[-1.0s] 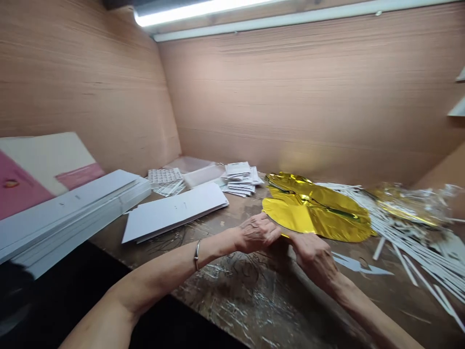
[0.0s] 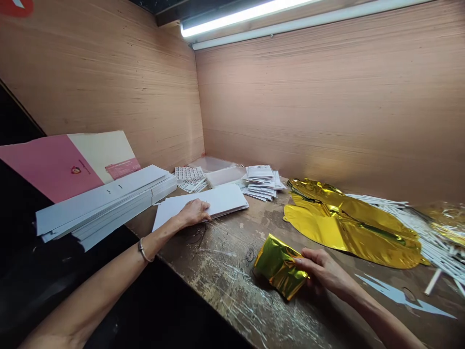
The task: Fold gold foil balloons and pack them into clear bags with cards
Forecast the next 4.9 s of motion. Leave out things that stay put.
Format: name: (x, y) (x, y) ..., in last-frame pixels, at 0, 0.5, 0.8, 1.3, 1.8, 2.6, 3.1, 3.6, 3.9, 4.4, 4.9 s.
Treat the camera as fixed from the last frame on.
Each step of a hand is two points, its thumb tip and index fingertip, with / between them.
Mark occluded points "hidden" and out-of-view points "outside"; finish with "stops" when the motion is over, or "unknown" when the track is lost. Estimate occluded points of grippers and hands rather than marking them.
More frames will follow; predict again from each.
folded gold foil balloon: (281, 267) (292, 259) (297, 246) (291, 253) hidden hidden hidden hidden hidden hidden hidden
white printed folding card: (202, 204) (204, 199) (262, 226) (269, 232) (288, 249) (286, 251) (289, 252) (275, 229) (283, 221) (295, 209) (323, 212)
clear plastic bag: (225, 175) (225, 175) (225, 175) (225, 175) (225, 175) (225, 175) (225, 175) (227, 173) (229, 174) (254, 181) (273, 203)
left hand: (212, 217)/(204, 217) (216, 211)/(216, 213) (265, 249)/(269, 245) (250, 204)/(250, 201) (291, 279)/(291, 250) (275, 233)/(268, 230) (267, 209)/(266, 213) (232, 176)/(232, 175) (229, 175)/(230, 177) (255, 179)/(256, 181) (285, 211)/(279, 206)
right hand: (294, 258)/(302, 270) (309, 252)/(314, 264) (311, 243)/(312, 251) (297, 251)/(307, 261) (303, 250)/(308, 260) (295, 252)/(295, 244) (298, 244)/(289, 248) (291, 237)/(283, 245) unknown

